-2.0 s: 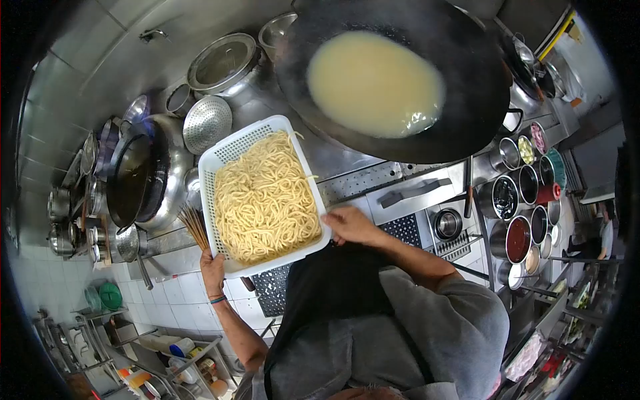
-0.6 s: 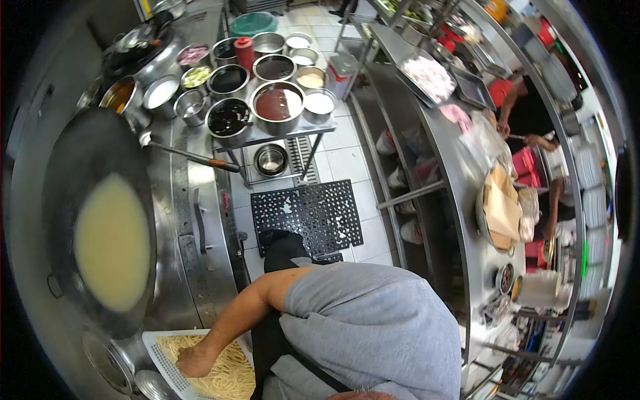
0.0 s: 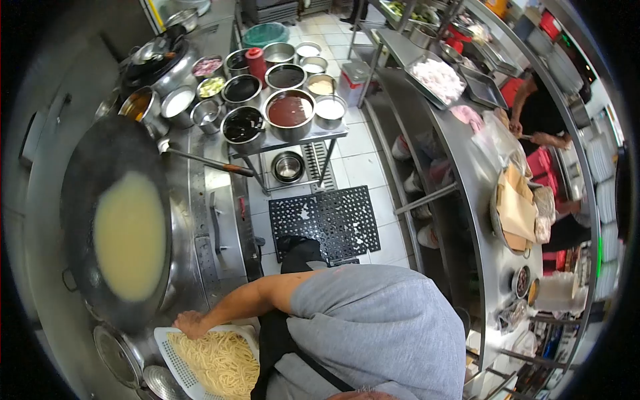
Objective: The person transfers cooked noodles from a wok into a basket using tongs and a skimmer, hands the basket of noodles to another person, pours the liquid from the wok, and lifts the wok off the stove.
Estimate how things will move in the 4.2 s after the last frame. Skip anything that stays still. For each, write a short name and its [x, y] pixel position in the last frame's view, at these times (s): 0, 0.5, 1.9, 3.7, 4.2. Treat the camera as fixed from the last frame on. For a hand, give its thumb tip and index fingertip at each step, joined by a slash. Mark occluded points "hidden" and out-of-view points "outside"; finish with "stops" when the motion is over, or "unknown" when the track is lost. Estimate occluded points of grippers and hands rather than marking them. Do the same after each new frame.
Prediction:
white plastic basket of noodles: [211, 364] [216, 366] [228, 360] [214, 341] [218, 362]
left hand: [220, 371]/[216, 374] [224, 383]/[221, 387] outside [225, 332]/[223, 336] [241, 370]/[239, 371]
right hand: [190, 334]/[184, 328] [188, 336]/[181, 332] [286, 274]/[286, 268] [261, 289]/[263, 285] [205, 328]/[196, 319]

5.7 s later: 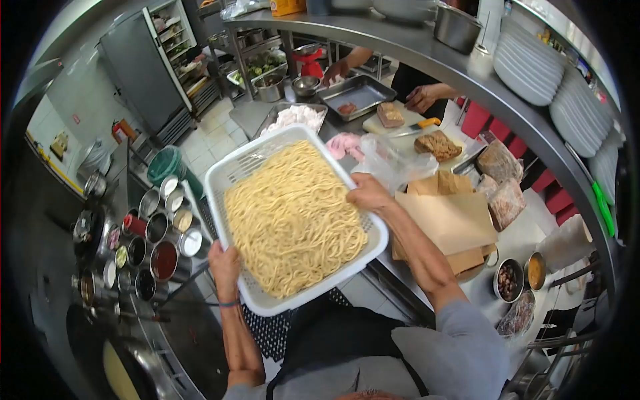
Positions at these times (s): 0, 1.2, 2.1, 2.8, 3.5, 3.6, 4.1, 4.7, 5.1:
white plastic basket of noodles: [294, 217] [339, 71] hidden hidden hidden hidden hidden hidden hidden
pink wiping cloth: [345, 146] [345, 146] [341, 150] [339, 147] [340, 156] [341, 165] [341, 165] hidden hidden
left hand: [231, 248]/[233, 243] [307, 53]/[310, 55] [272, 327]/[274, 331] [254, 335]/[257, 339] [263, 320]/[264, 324] [265, 340]/[265, 343] [255, 349]/[258, 350] [236, 391]/[239, 392] outside
right hand: [350, 199]/[343, 191] [394, 73]/[392, 73] [327, 160]/[340, 155] [324, 147]/[324, 142] [328, 161]/[331, 152] [317, 176]/[321, 164] [282, 276]/[277, 270] [157, 325]/[159, 322] [88, 321]/[87, 322]

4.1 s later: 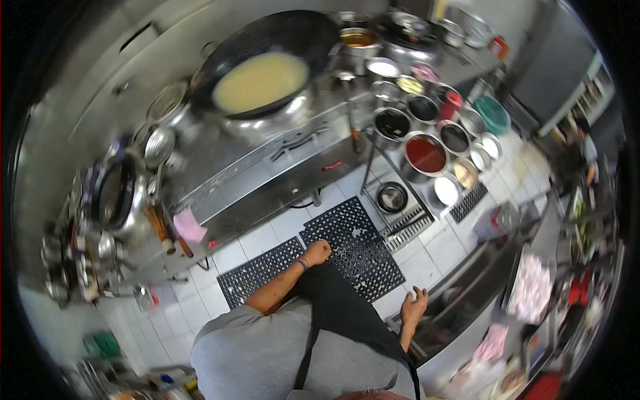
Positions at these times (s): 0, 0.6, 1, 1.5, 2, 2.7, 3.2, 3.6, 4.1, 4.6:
large black wok: [264, 66] [264, 66] [264, 66] [269, 73] [275, 74] [272, 70] [270, 68] stops
left hand: [330, 250]/[328, 252] [277, 221]/[276, 223] [253, 179]/[252, 180] [215, 107]/[214, 107] [250, 85]/[241, 85] [240, 87]/[229, 89] [236, 87]/[221, 90] [231, 89]/[216, 91] [225, 92]/[210, 93] [225, 92]/[212, 94]
right hand: [410, 295]/[415, 288] [356, 149]/[357, 148] [334, 51]/[329, 48] [337, 38]/[332, 51] [354, 11]/[348, 25] outside/[327, 6] outside outside outside outside

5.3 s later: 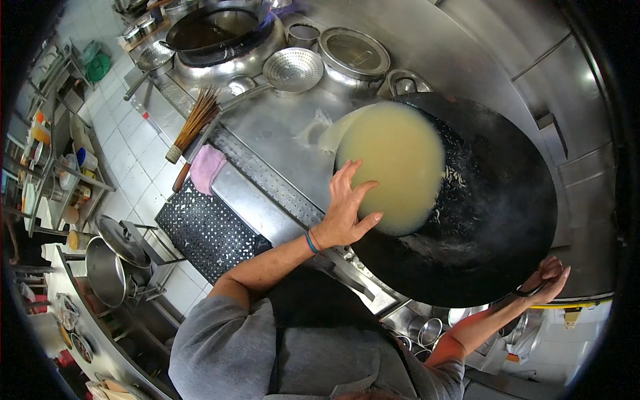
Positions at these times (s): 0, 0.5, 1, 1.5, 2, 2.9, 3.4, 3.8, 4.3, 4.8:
large black wok: [445, 200] [444, 198] [449, 200] [445, 196] [446, 194] [448, 196] [449, 192] [451, 187] [451, 179] [451, 177]
right hand: [568, 270]/[550, 281] [570, 268]/[553, 279] [570, 272]/[553, 282] [573, 267]/[558, 279] [577, 262]/[564, 274] [583, 261]/[564, 273] [589, 254]/[571, 267] [595, 240]/[577, 257] [604, 219]/[587, 241] [604, 211]/[589, 232]

